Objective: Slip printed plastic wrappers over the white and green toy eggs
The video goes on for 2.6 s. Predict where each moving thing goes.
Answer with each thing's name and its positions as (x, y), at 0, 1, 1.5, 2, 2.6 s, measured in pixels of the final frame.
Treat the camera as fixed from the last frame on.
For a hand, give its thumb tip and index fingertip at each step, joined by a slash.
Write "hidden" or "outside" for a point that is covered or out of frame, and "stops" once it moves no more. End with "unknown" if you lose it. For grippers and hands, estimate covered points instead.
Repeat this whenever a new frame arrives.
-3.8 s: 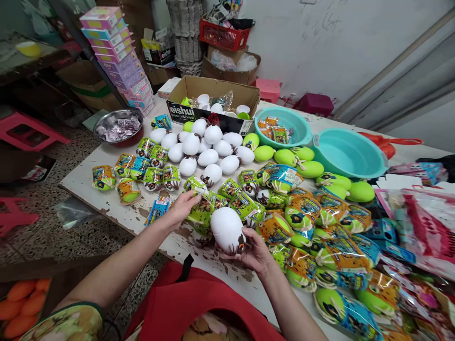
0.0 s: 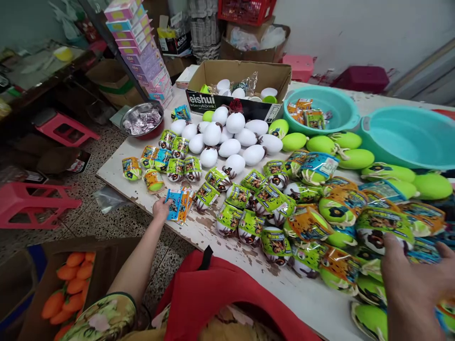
white toy egg with brown claw print: (384, 232) (395, 233) stops
green printed wrapper: (384, 226) (397, 226) stops
blue printed wrapper: (173, 205) (254, 217) (269, 194) (256, 190) (284, 209)
green toy egg: (388, 174) (388, 174) (388, 174) (369, 156) (277, 236)
left hand: (172, 199)/(170, 204) (265, 204)/(267, 209) (289, 182)/(274, 175) (267, 180)/(257, 177) (303, 201)/(297, 203)
right hand: (373, 226)/(444, 237) (265, 218)/(259, 218) (405, 153)/(414, 152) (402, 135)/(399, 142) (325, 244)/(299, 223)

